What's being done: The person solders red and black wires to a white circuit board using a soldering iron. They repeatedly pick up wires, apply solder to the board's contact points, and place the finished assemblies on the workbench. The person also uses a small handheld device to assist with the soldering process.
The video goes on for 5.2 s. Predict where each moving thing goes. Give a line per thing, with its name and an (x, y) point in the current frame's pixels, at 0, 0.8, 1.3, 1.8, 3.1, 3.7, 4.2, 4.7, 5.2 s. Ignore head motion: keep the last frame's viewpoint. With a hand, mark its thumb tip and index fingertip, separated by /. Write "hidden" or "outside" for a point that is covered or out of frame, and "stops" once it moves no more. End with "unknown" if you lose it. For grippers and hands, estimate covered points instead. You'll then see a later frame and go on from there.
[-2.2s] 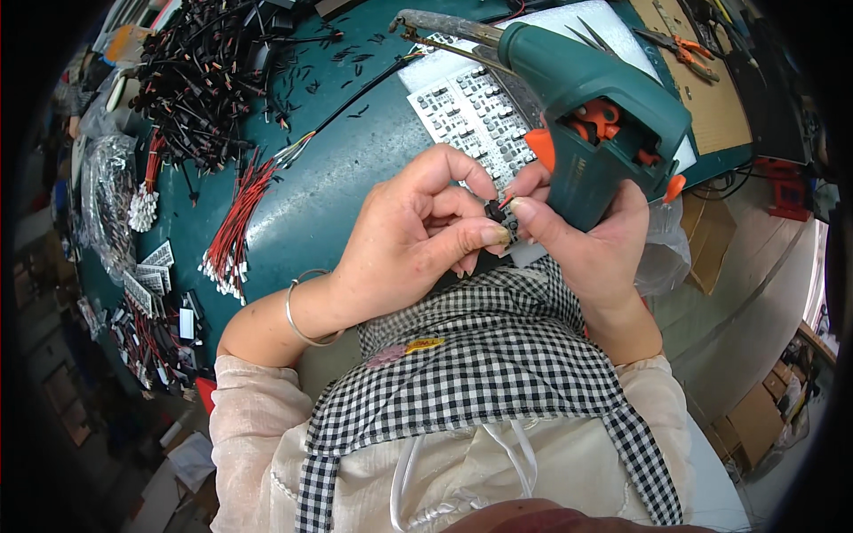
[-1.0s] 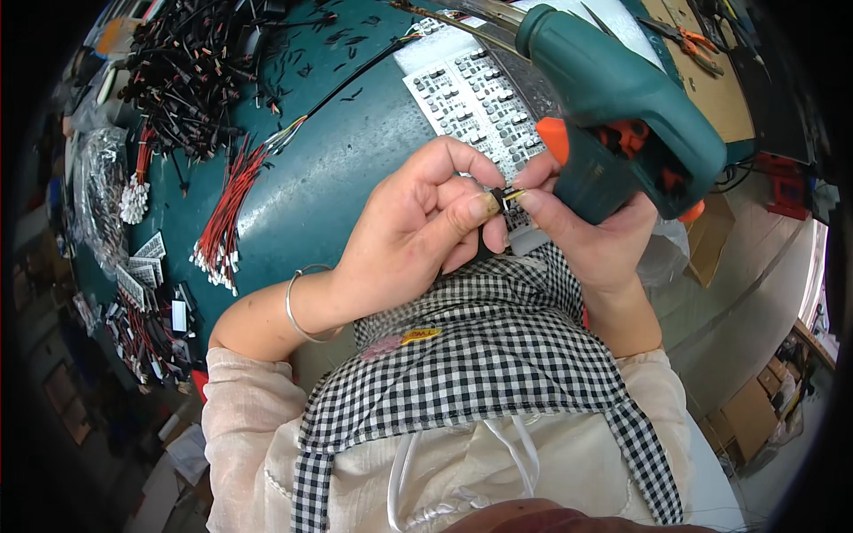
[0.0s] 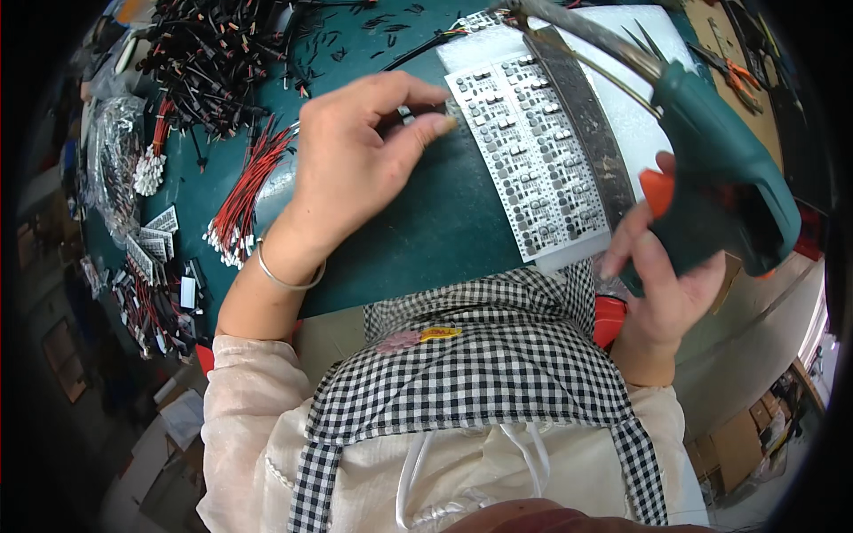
green soldering gun: (706, 149) (680, 159) (654, 150) (650, 150) (661, 156) (654, 151) (687, 139) (657, 143) (697, 146)
short black connector cable: (407, 117) (439, 96) stops
left hand: (438, 121)/(433, 97) (434, 104)/(436, 80) (437, 103)/(438, 81) (438, 104)/(438, 82) (435, 101)/(442, 82) (428, 102)/(439, 79) (439, 96)/(444, 81) stops
right hand: (647, 229)/(667, 157) (634, 242)/(654, 178) (610, 239)/(637, 190) (605, 245)/(637, 196) (619, 249)/(651, 199) (608, 250)/(645, 196) (644, 241)/(664, 178) (619, 245)/(656, 189) (655, 255)/(665, 175)

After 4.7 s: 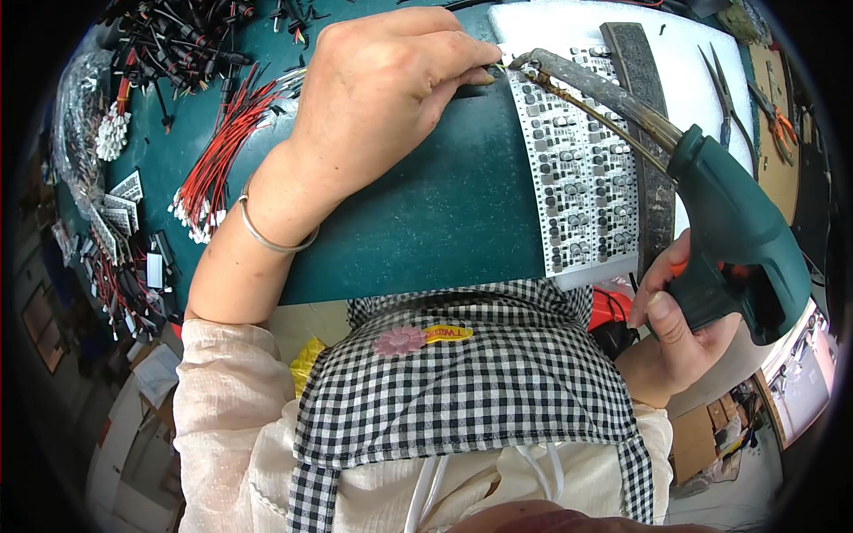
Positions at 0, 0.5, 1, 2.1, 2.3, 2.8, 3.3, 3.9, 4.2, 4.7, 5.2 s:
green soldering gun: (717, 193) (754, 213) (746, 228) (697, 215) (692, 212) (692, 211) (737, 241) (720, 233) (708, 232) (690, 226) (677, 216)
short black connector cable: (481, 69) (484, 69) (466, 56) (472, 67) (471, 68) (469, 69) (470, 73) (466, 81) (464, 79) (461, 76) (466, 80)
left hand: (483, 64)/(503, 49) (488, 67)/(503, 48) (481, 68)/(486, 46) (495, 73)/(491, 60) (496, 72)/(493, 62) (490, 74)/(490, 63) (488, 73)/(492, 62) (483, 74)/(496, 66) (487, 74)/(501, 66) (481, 73)/(499, 67) (484, 86)/(497, 75)
right hand: (658, 293)/(695, 230) (690, 312)/(707, 218) (683, 320)/(703, 233) (618, 302)/(660, 243) (613, 301)/(658, 241) (619, 293)/(662, 240) (658, 316)/(704, 242) (645, 313)/(706, 238) (634, 314)/(687, 242) (611, 309)/(656, 251) (598, 302)/(642, 245)

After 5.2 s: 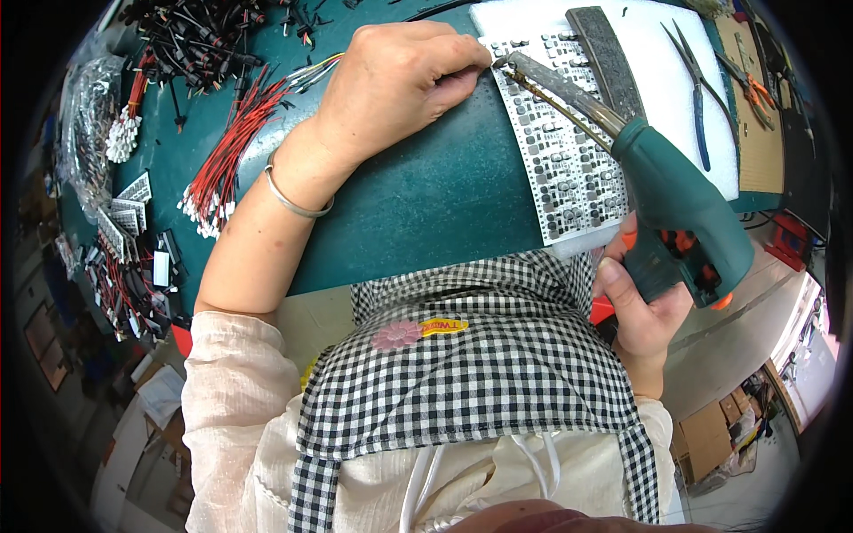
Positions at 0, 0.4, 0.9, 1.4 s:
green soldering gun: (661, 176) (721, 180) (736, 169) (740, 188)
short black connector cable: (456, 76) (458, 76) (461, 75) (419, 91)
left hand: (471, 76)/(481, 64) (472, 76)/(482, 64) (473, 77)/(480, 44) outside
right hand: (598, 267)/(633, 209) (656, 256)/(678, 190) (679, 259)/(690, 179) (681, 263)/(696, 189)

